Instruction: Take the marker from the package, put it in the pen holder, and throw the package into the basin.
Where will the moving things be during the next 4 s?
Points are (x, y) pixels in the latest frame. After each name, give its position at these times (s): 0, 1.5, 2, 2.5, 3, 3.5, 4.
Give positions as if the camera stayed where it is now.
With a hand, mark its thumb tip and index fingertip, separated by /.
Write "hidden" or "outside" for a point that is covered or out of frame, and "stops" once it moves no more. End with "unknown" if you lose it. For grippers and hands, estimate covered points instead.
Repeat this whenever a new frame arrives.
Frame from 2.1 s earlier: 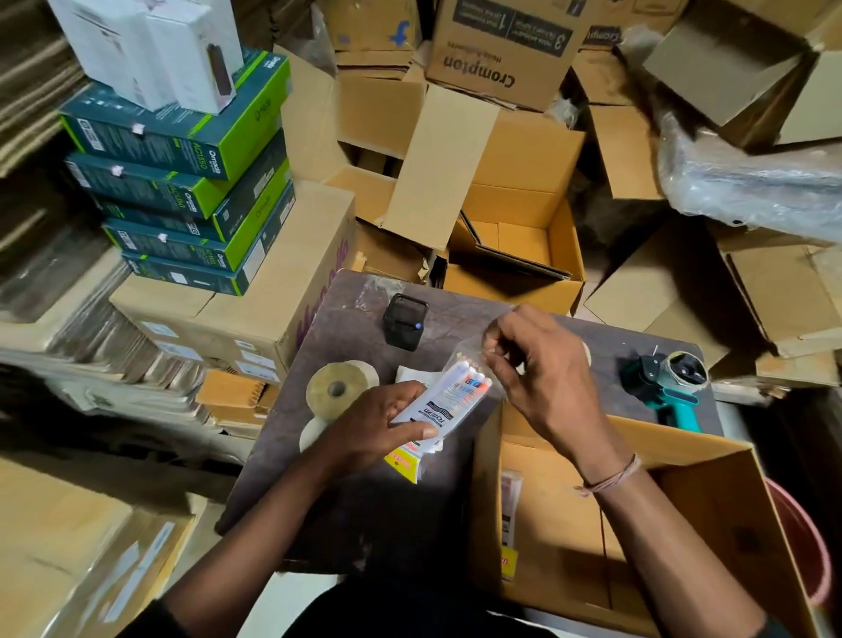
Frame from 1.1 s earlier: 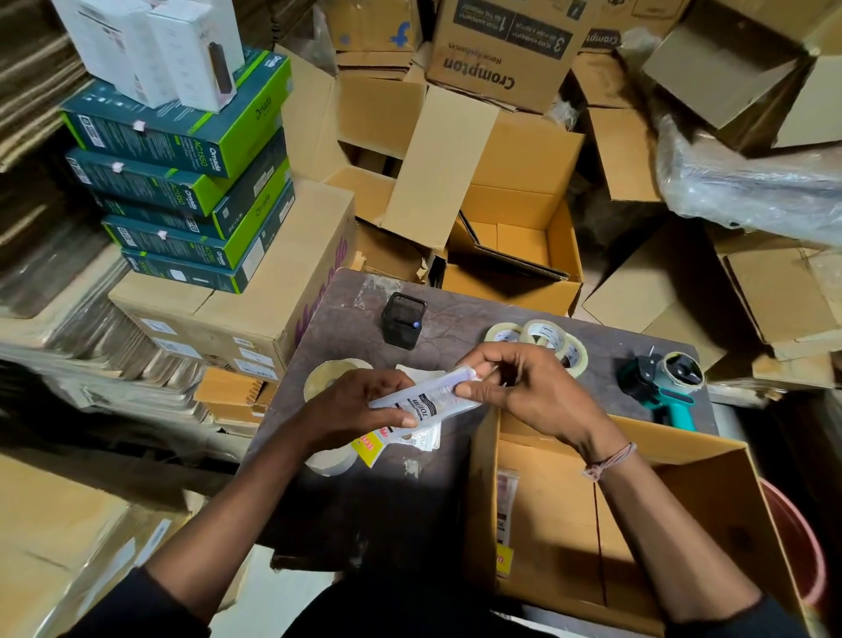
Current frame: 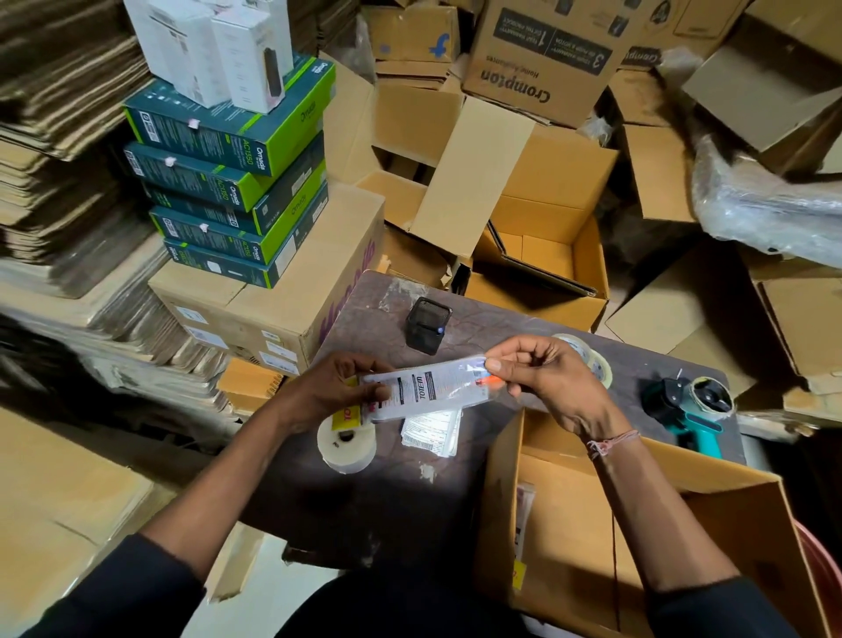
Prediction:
clear marker package with yellow end: (414, 391) (353, 365) (361, 358) (440, 361) (541, 411) (612, 476) (648, 479)
bunch of markers with blue and orange caps: (458, 381) (439, 306) (440, 321) stops
left hand: (393, 387)/(403, 379) (330, 381)/(328, 374) (339, 376)/(337, 369) (422, 376)/(419, 368) (540, 395)/(518, 409) (636, 409)/(625, 406) (673, 416)/(666, 415)
right hand: (492, 366)/(487, 362) (460, 281)/(456, 287) (463, 302)/(452, 301) (518, 308)/(501, 330) (600, 381)/(601, 375) (673, 432)/(674, 423) (718, 445)/(726, 437)

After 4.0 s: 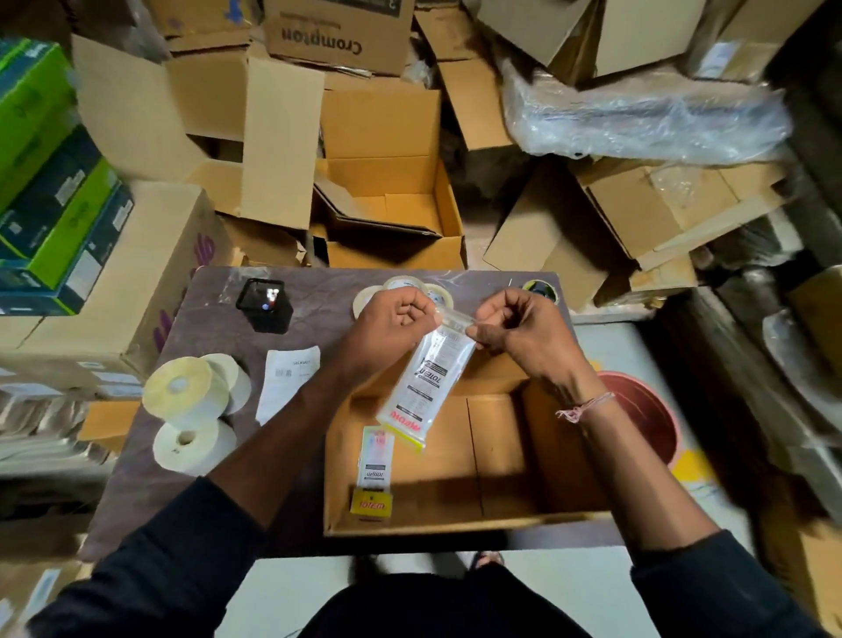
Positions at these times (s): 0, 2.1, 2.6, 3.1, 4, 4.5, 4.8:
clear marker package with yellow end: (375, 471) (375, 471) (389, 474) (411, 460) (414, 431) (415, 416) (415, 407)
bunch of green, pink and purple markers: (378, 453) (378, 453) (399, 452) (423, 439) (422, 402) (428, 391) (428, 384)
left hand: (438, 319)/(433, 320) (403, 426)/(394, 422) (410, 462)/(365, 419) (433, 460)/(421, 442) (446, 418)/(430, 411) (446, 411)/(434, 403) (444, 403)/(434, 387)
right hand: (472, 332)/(480, 323) (486, 406)/(485, 404) (451, 453)/(453, 445) (474, 421)/(464, 418) (452, 393)/(440, 381) (459, 375)/(432, 364) (443, 390)/(435, 374)

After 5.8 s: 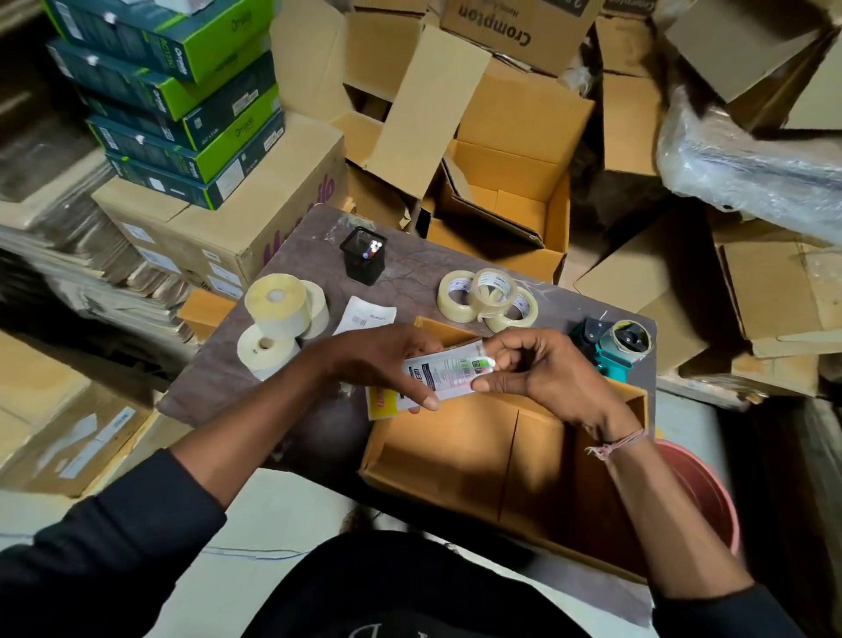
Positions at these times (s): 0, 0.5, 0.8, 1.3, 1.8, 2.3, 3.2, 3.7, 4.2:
clear marker package with yellow end: (432, 376) (449, 396) (431, 382) (348, 321) (300, 297) (287, 295) (272, 286) (248, 259) (242, 250)
bunch of green, pink and purple markers: (460, 368) (470, 378) (452, 371) (385, 322) (346, 299) (338, 298) (342, 277) (369, 205) (359, 233)
left hand: (439, 401)/(439, 381) (458, 413)/(457, 373) (442, 400)/(443, 369) (368, 346)/(369, 333) (312, 324)/(312, 307) (283, 325)/(295, 310) (263, 303)/(274, 299) (242, 277)/(247, 276) (236, 273)/(243, 270)
right hand: (481, 390)/(475, 362) (488, 404)/(482, 372) (466, 371)/(460, 354) (387, 309)/(384, 301) (356, 295)/(350, 281) (340, 293)/(339, 283) (344, 264)/(343, 260) (381, 187)/(384, 187) (366, 217)/(370, 221)

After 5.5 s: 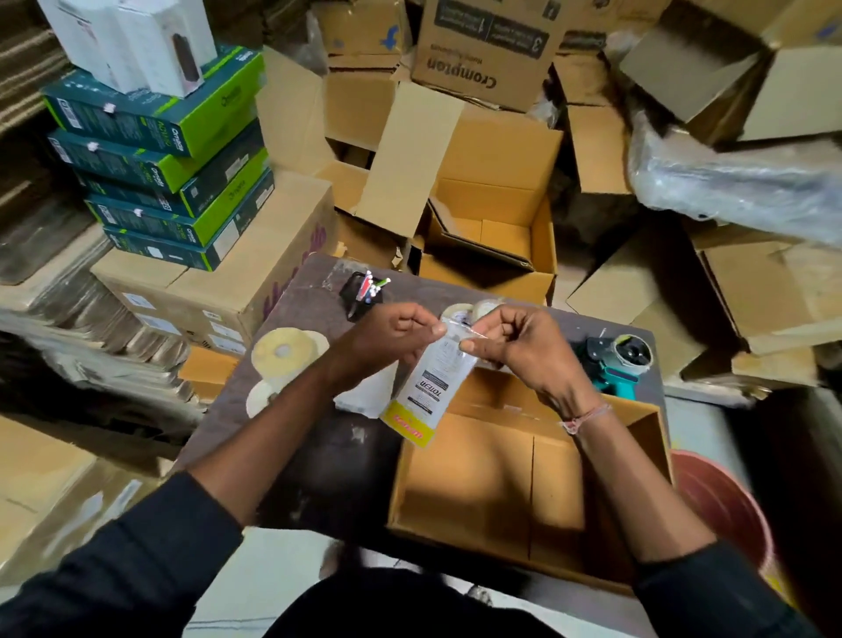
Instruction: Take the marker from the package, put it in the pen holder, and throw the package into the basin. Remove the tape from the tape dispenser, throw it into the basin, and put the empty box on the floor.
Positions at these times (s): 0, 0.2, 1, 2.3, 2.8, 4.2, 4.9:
clear marker package with yellow end: (432, 383) (462, 403) (743, 456) hidden hidden hidden (667, 522)
open brown cardboard box: (533, 480) (533, 480) (533, 480) (510, 472) (518, 480) (540, 506) (526, 503)
left hand: (438, 331)/(434, 337) (494, 350)/(489, 349) (691, 447)/(677, 424) (558, 406)/(556, 382) (485, 385)/(483, 375) (598, 409)/(585, 395) (632, 380)/(584, 326)
right hand: (464, 349)/(473, 339) (520, 367)/(529, 360) outside (651, 384)/(643, 375) (573, 374)/(574, 388) (667, 382)/(662, 382) (615, 354)/(623, 329)

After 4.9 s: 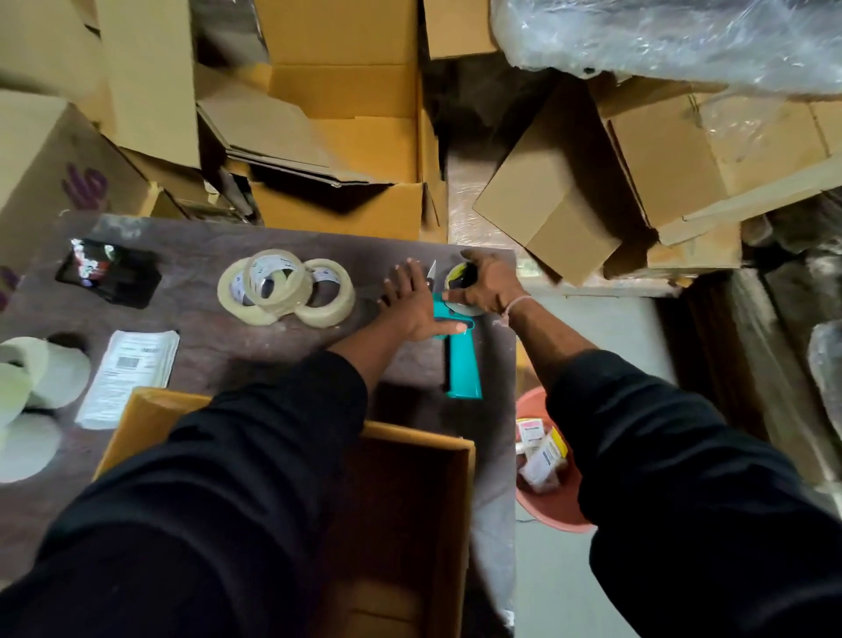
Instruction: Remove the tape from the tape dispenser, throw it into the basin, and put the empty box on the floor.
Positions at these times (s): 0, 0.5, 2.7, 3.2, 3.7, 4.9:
nearly used-up tape roll: (463, 285) (468, 289) (521, 445) stops
open brown cardboard box: (296, 526) (296, 526) (296, 526) (311, 513) (374, 578) outside
left hand: (464, 330)/(411, 263) (464, 332)/(415, 272) (479, 394)/(461, 363) (374, 476)/(405, 423) (422, 482)/(441, 446) outside/(661, 628)
right hand: (442, 299)/(464, 259) (467, 289)/(467, 270) (573, 452)/(564, 449) (480, 470)/(471, 466) (535, 613)/(553, 555) outside

